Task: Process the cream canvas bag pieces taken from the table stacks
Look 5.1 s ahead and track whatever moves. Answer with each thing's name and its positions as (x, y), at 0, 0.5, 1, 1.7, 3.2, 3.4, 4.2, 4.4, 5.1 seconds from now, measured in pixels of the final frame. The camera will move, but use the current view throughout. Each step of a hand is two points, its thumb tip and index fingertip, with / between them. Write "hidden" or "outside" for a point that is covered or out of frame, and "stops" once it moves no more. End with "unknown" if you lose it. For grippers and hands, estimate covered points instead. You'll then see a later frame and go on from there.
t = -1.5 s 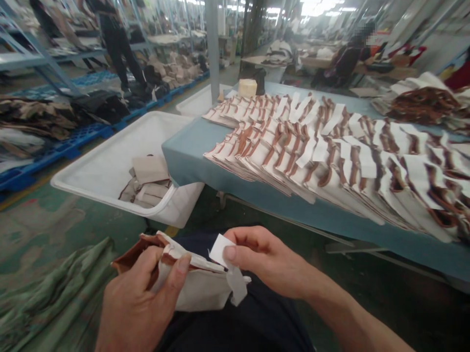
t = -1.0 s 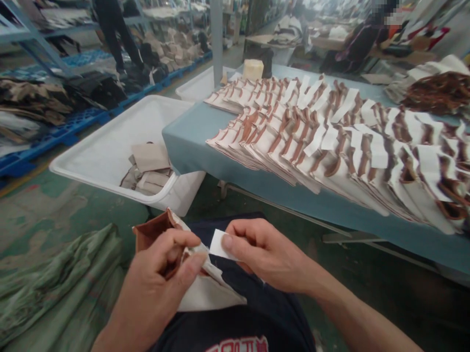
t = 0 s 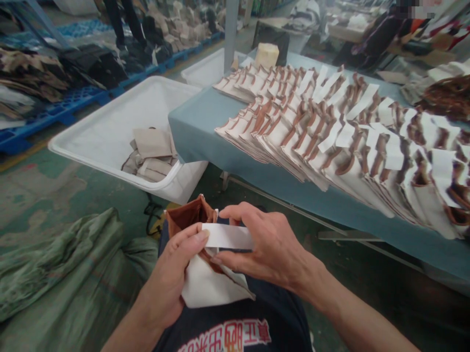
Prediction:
cream canvas bag piece with brown lining: (206, 266) (209, 264) (204, 261) (197, 252) (215, 257) stops
white fabric strip: (228, 237) (218, 232) (231, 232) (220, 256) (229, 237) (226, 236) (225, 242) (225, 243) (223, 240)
left hand: (212, 231)/(214, 241) (219, 229)/(220, 230) (174, 233)/(190, 263) (201, 242)/(210, 258) (219, 238)/(227, 239) (218, 232)/(226, 239) (222, 237)/(215, 251) (222, 239)/(213, 253) (214, 229)/(217, 251)
right hand: (209, 253)/(217, 220) (221, 240)/(211, 233) (225, 222)/(227, 231) (214, 255)/(227, 270) (225, 234)/(235, 242) (223, 235)/(234, 241) (216, 243)/(232, 247) (213, 246)/(233, 246) (222, 239)/(232, 245)

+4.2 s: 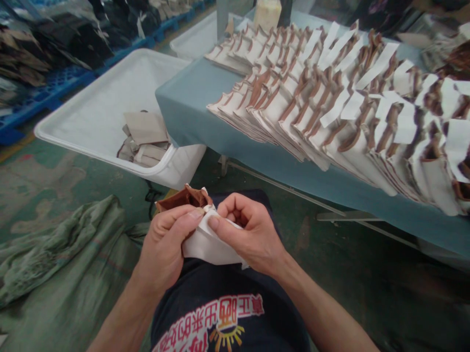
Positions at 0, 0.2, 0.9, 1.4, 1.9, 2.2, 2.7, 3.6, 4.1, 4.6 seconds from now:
cream canvas bag piece with brown lining: (201, 237) (201, 238) (202, 237) (206, 240) (201, 243) (194, 246) (193, 258) (183, 270) (181, 257) (187, 257)
white fabric strip: (210, 221) (210, 222) (209, 219) (212, 231) (212, 247) (204, 253) (211, 262) (200, 283) (194, 271) (205, 274)
left hand: (208, 217)/(202, 231) (207, 218)/(200, 233) (199, 209)/(205, 231) (207, 227)/(207, 235) (201, 233)/(208, 248) (192, 234)/(192, 250) (187, 229)/(196, 241) (179, 237)/(187, 246) (177, 229)/(196, 233) (177, 237)/(190, 239)
right hand: (198, 222)/(219, 226) (193, 224)/(220, 226) (207, 218)/(220, 224) (198, 222)/(222, 228) (191, 231)/(218, 236) (197, 219)/(212, 239) (224, 206)/(227, 196) (188, 241)/(217, 239) (186, 239)/(205, 233) (204, 241)/(215, 239)

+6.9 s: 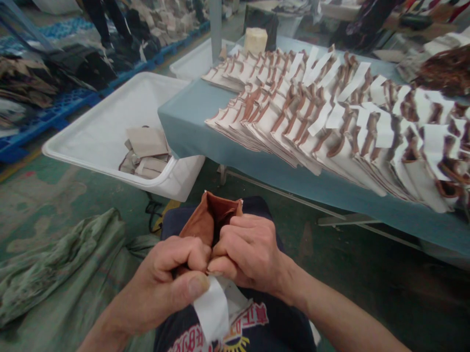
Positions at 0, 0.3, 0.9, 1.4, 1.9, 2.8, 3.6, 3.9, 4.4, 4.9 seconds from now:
cream canvas bag piece with brown lining: (219, 272) (211, 260) (205, 261) (224, 255) (214, 261) (206, 277) (208, 272) (206, 270) (199, 278) (192, 275)
white fabric strip: (212, 309) (207, 304) (156, 260) hidden hidden hidden hidden hidden hidden hidden
left hand: (213, 275)/(180, 291) (200, 268)/(173, 284) (162, 212)/(161, 229) (216, 212)/(213, 229) (210, 220)/(204, 239) (217, 239)/(198, 252) (210, 234)/(207, 252) (205, 230)/(205, 248) (199, 235)/(203, 251) (184, 236)/(194, 245)
right hand: (202, 280)/(223, 267) (211, 271)/(228, 241) (213, 270)/(246, 236) (194, 251)/(247, 216) (206, 248)/(237, 226) (221, 234)/(232, 242) (224, 226)/(225, 237) (224, 225)/(224, 236) (223, 231)/(221, 238) (211, 230)/(211, 240)

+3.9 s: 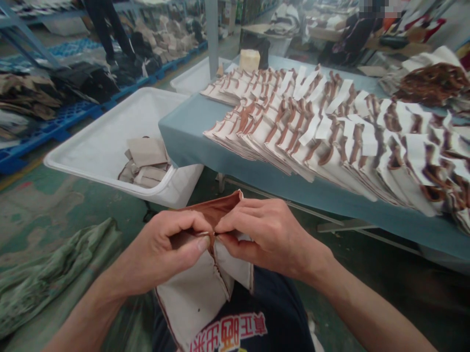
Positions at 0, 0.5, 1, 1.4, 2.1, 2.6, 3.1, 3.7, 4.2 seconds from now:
cream canvas bag piece with brown lining: (204, 274) (197, 282) (191, 279) (192, 280) (195, 282) (191, 290) (188, 293) (189, 289) (193, 283)
left hand: (203, 236)/(204, 253) (197, 241)/(201, 256) (184, 242)/(193, 250) (190, 247)/(193, 260) (196, 243)/(202, 254) (194, 259)/(194, 271) (189, 266)/(192, 282) (198, 270)/(196, 291) (191, 260)/(194, 280)
right hand: (221, 231)/(221, 241) (220, 236)/(218, 243) (209, 235)/(209, 245) (202, 251)/(209, 262) (209, 234)/(215, 247) (213, 246)/(211, 254) (213, 265)/(211, 268) (209, 273)/(211, 279) (217, 256)/(214, 267)

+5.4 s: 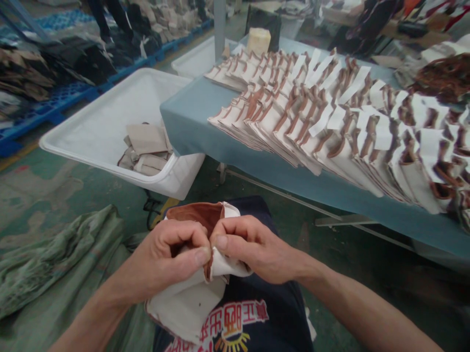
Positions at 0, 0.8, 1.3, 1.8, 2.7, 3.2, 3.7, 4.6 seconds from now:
cream canvas bag piece with brown lining: (198, 278) (192, 270) (202, 267) (217, 258) (205, 259) (207, 251) (211, 265) (225, 270)
left hand: (207, 250)/(198, 274) (200, 222)/(195, 239) (190, 227)/(200, 237) unknown
right hand: (200, 260)/(224, 256) (212, 232)/(213, 232) (217, 235)/(235, 237) (228, 238)/(234, 239) (230, 239)/(230, 253) (220, 237)/(223, 249) (218, 259)/(219, 260) (231, 244)/(245, 234)

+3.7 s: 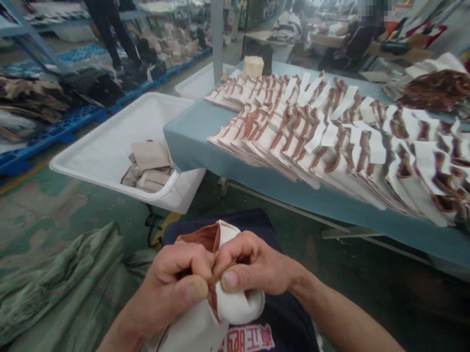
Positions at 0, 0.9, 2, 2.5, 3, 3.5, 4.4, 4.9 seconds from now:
cream canvas bag piece with brown lining: (210, 298) (224, 304) (233, 281) (229, 279) (225, 290) (217, 291) (218, 296) (212, 299)
left hand: (209, 289)/(190, 305) (218, 269)/(180, 299) (206, 244)/(218, 249) (218, 247)/(221, 264) (222, 250)/(218, 270) (214, 256)/(206, 265) (207, 260)/(204, 285) (218, 260)/(210, 280)
right hand: (216, 292)/(219, 290) (229, 276)/(245, 260) (227, 247)/(235, 247) (221, 273)/(240, 250) (219, 264)/(235, 256) (217, 251)/(226, 257) (225, 259)/(233, 267) (221, 246)/(229, 260)

